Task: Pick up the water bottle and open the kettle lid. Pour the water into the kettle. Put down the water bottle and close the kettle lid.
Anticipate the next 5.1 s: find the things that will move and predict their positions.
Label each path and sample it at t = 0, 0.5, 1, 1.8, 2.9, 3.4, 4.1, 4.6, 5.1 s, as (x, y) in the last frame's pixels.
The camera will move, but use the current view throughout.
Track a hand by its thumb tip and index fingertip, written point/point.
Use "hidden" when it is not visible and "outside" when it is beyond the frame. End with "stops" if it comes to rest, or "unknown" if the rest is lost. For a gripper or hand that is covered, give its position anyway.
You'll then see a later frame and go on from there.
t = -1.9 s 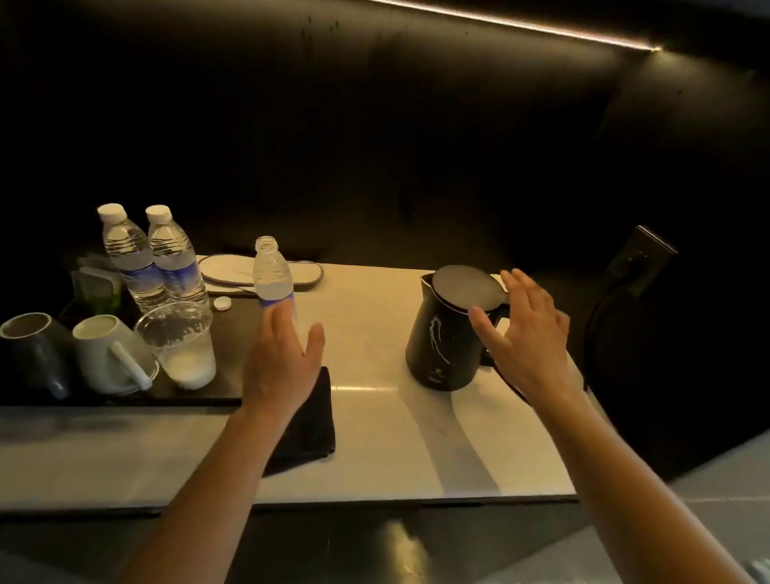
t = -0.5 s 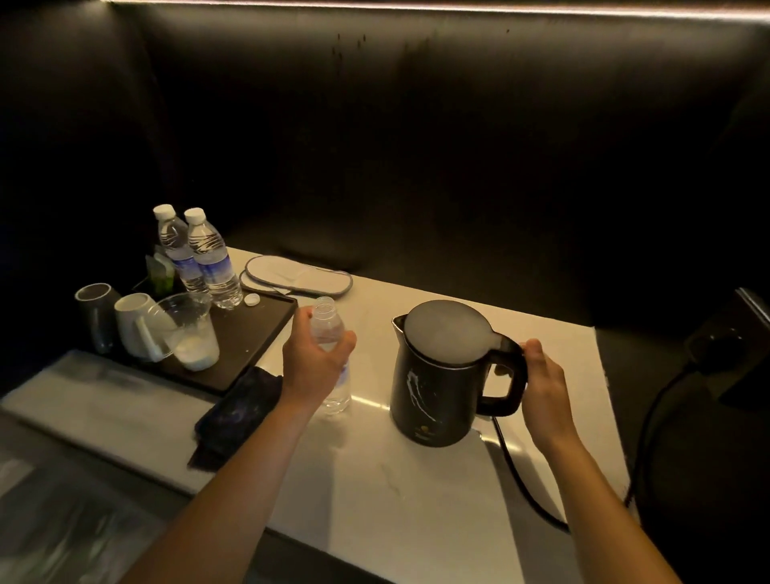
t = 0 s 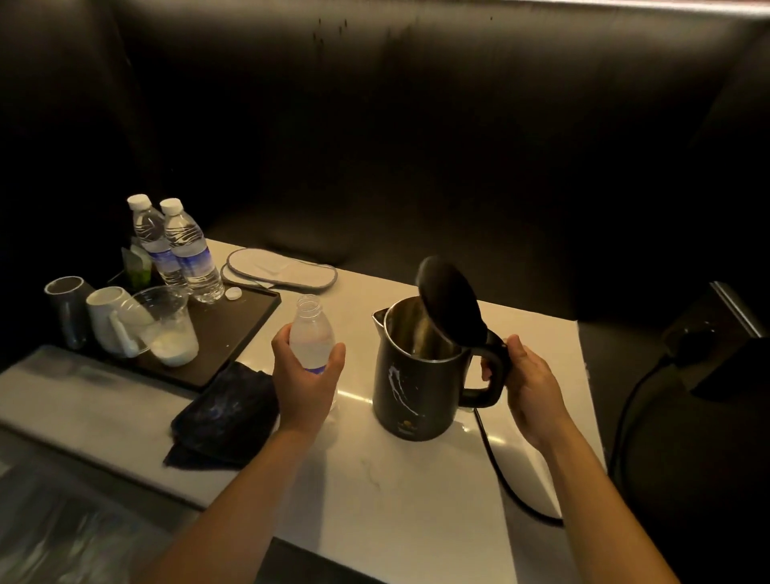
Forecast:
uncapped clear water bottle: (313, 355) (319, 347) (326, 323) (328, 283) (333, 280) (329, 299) (320, 297) (307, 305) (309, 305)
left hand: (341, 343)/(296, 321) (344, 351)/(306, 326) (351, 334)/(348, 294) (353, 314)/(363, 281) (358, 310)/(367, 278) (358, 322)/(365, 290) (336, 295)/(327, 269) (323, 305)/(303, 281) (334, 311)/(332, 304)
right hand: (508, 336)/(479, 362) (454, 326)/(472, 299) (487, 318)/(480, 309) (486, 318)/(485, 305) (486, 321)/(485, 304) (486, 320)/(484, 308) (484, 320)/(480, 305) (481, 325)/(479, 305) (482, 293)/(486, 271)

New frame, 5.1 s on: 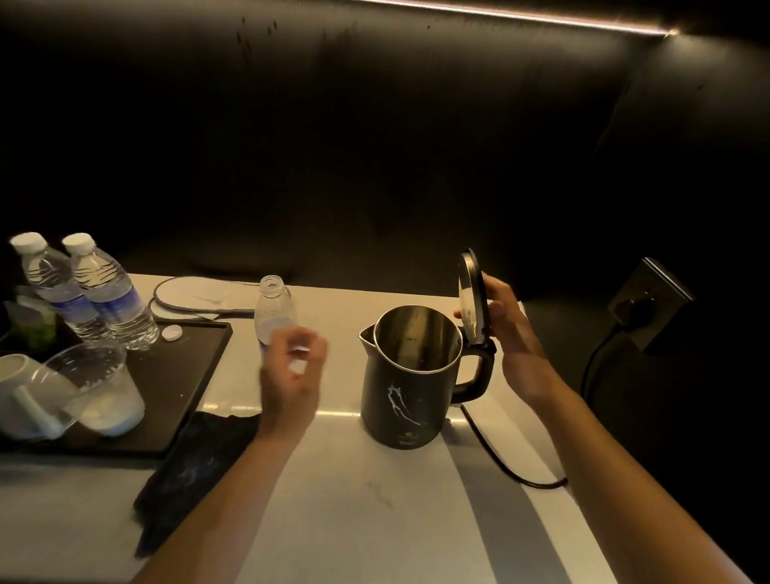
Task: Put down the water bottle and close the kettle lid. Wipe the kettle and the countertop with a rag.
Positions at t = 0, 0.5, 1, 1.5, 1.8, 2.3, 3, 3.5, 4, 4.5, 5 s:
dark cloth rag: (192, 472) (192, 472) (192, 472) (211, 488) (220, 499) (420, 442) (399, 406) (385, 387) (386, 406) (348, 410) (339, 386)
left hand: (319, 337)/(311, 330) (375, 351)/(390, 336) (331, 368)/(329, 355) (264, 444)/(253, 405) (247, 451)/(240, 428) (380, 404)/(367, 366) (360, 375)/(362, 361) (369, 368)/(367, 356) (375, 357)/(357, 333) (369, 348)/(387, 363) (386, 343)/(398, 364)
right hand: (487, 300)/(467, 274) (411, 334)/(416, 282) (406, 345)/(410, 292) (409, 342)/(416, 291) (408, 340)/(419, 292) (411, 340)/(419, 292) (410, 336)/(422, 292) (411, 340)/(416, 292) (416, 353)/(412, 303) (414, 345)/(408, 300) (414, 347)/(406, 300)

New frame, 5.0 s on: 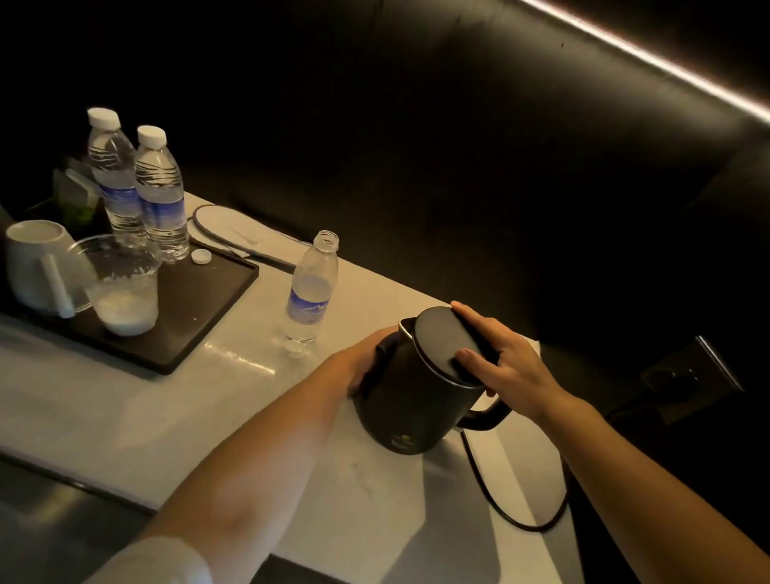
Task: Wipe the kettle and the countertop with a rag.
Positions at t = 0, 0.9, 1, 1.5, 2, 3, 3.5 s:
dark cloth rag: (378, 359) (395, 393) (397, 379) (394, 380) (407, 365) (347, 430) (175, 418)
left hand: (411, 336)/(417, 360) (409, 376)/(398, 340) (397, 359)/(394, 329) (396, 370)/(389, 338) (395, 349)/(400, 322) (331, 382)/(349, 384) (227, 417)/(240, 378)
right hand: (452, 347)/(456, 299) (464, 348)/(471, 301) (461, 346)/(470, 298) (455, 343)/(467, 297) (457, 343)/(467, 298) (464, 339)/(480, 307) (474, 344)/(491, 321)

